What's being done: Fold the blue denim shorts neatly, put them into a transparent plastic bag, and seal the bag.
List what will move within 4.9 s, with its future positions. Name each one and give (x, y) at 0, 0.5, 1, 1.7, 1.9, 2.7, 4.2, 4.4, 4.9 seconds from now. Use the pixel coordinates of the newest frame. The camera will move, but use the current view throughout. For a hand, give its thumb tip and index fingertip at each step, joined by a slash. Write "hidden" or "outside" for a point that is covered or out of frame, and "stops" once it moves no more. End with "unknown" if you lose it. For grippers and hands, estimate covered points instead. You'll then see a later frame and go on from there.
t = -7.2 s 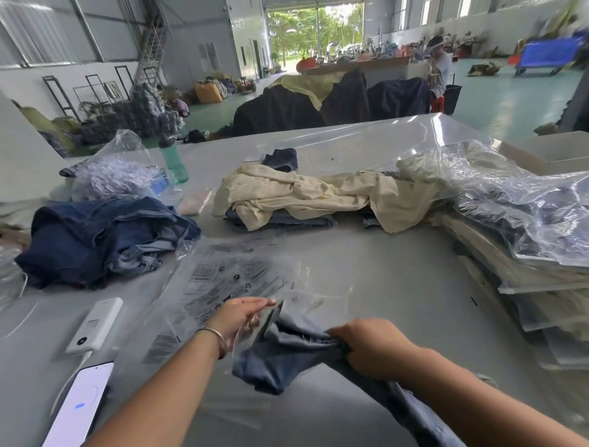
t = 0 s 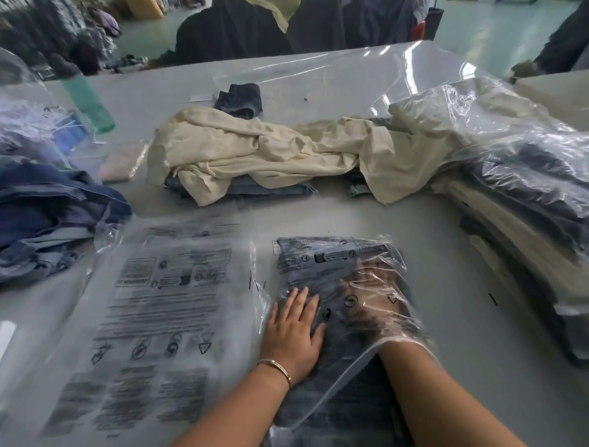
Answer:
blue denim shorts: (339, 327) (346, 359) (362, 376) (362, 376) (362, 376) (362, 376) outside outside (512, 173)
transparent printed plastic bag: (342, 309) (352, 355) (362, 383) (378, 415) (375, 412) (378, 396) outside outside (508, 177)
left hand: (322, 319)/(315, 288) (315, 418)/(312, 361) outside/(262, 422) outside outside outside outside outside (467, 302)/(474, 306)
right hand: (350, 274)/(379, 299) (397, 424)/(404, 371) outside outside outside outside outside outside (584, 211)/(577, 179)

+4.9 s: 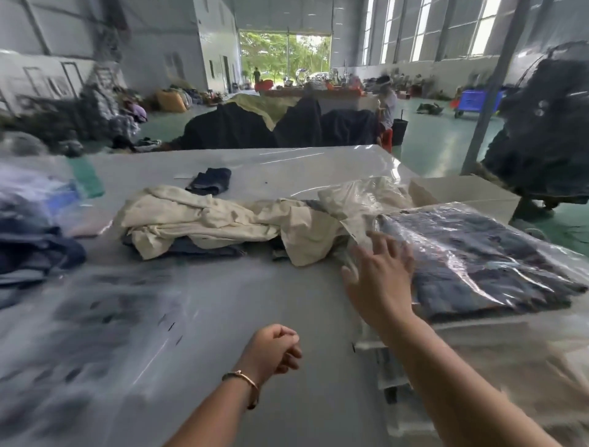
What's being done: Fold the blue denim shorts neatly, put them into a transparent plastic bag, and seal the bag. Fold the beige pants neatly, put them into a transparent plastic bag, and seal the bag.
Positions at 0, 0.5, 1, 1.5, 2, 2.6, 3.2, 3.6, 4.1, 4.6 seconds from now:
beige pants: (235, 221) (235, 221) (225, 218) (157, 208) (163, 237) (154, 275) (28, 353) outside (1, 356) (46, 342)
left hand: (295, 336)/(297, 338) (114, 313)/(119, 312) (104, 267)/(111, 264) (106, 217)/(147, 228) (140, 224)/(141, 212) (97, 269)/(78, 228) outside outside outside outside
right hand: (342, 266)/(346, 246) (186, 286)/(193, 263) (209, 217)/(220, 207) (112, 227)/(127, 228) (158, 309)/(178, 274) (170, 263)/(167, 232) (156, 315)/(141, 268) (25, 60)/(50, 61) outside (64, 357)/(92, 270)

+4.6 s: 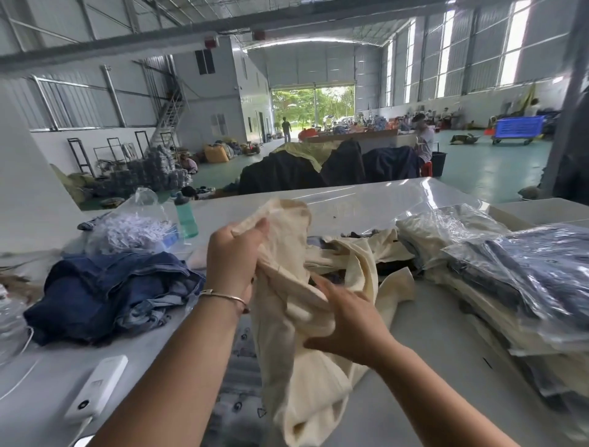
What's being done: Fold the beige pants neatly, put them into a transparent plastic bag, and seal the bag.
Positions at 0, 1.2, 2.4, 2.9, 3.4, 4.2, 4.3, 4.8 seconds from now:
beige pants: (304, 327) (343, 245) (319, 377) (306, 379) (315, 370) (315, 377) (311, 374) (303, 388)
left hand: (269, 216)/(264, 232) (192, 237)/(201, 230) (170, 397)/(168, 424) (165, 402)/(173, 411) (190, 430)/(187, 428) (140, 416)/(134, 429) (122, 422)/(118, 432) (222, 406)/(221, 379)
right hand: (303, 343)/(307, 278) (435, 223)/(433, 204) outside/(303, 394) (265, 402)/(274, 378) (272, 356)/(265, 344) (313, 428)/(302, 403) (331, 413)/(320, 397) outside/(335, 406)

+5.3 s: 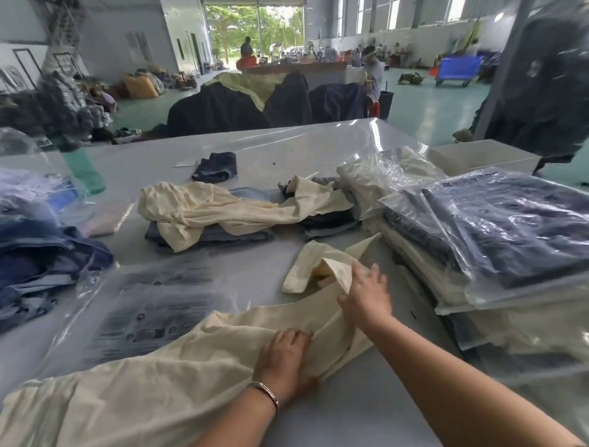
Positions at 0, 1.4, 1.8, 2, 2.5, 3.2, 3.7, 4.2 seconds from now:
beige pants: (239, 355) (306, 339) (287, 330) (267, 320) (294, 308) (312, 319) (420, 320) (420, 312)
left hand: (320, 370)/(312, 325) (351, 327)/(299, 271) (275, 264)/(276, 274) (181, 223)/(191, 226) (257, 176)/(266, 189) (166, 91)/(170, 119) (503, 238)/(488, 222) (540, 281)/(524, 232)

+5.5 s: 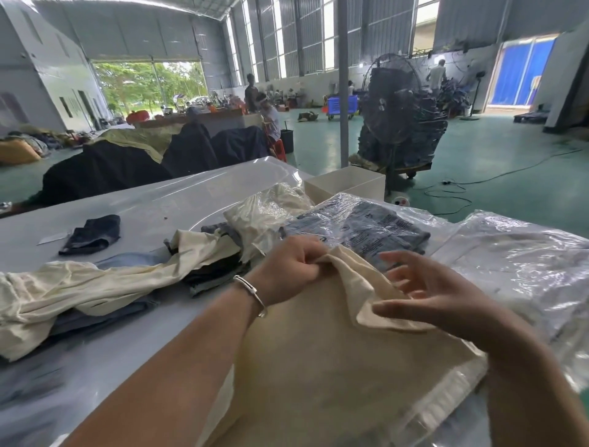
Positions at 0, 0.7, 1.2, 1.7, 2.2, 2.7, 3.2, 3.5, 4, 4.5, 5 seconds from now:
beige pants: (318, 364) (227, 422) outside (67, 442) outside outside outside outside outside (132, 429) (146, 400)
left hand: (328, 263)/(330, 274) outside/(197, 386) outside outside outside outside outside outside (147, 385)/(142, 387) (59, 431)/(74, 434) (89, 343)/(120, 364)
right hand: (376, 317)/(369, 259) (303, 282)/(290, 261) (192, 302)/(185, 284) (252, 223)/(250, 215) (228, 235)/(259, 262) (150, 228)/(135, 236) (256, 317)/(260, 287) (245, 312)/(242, 306) (140, 429)/(128, 418) (243, 332)/(262, 329) (250, 290)/(248, 271)

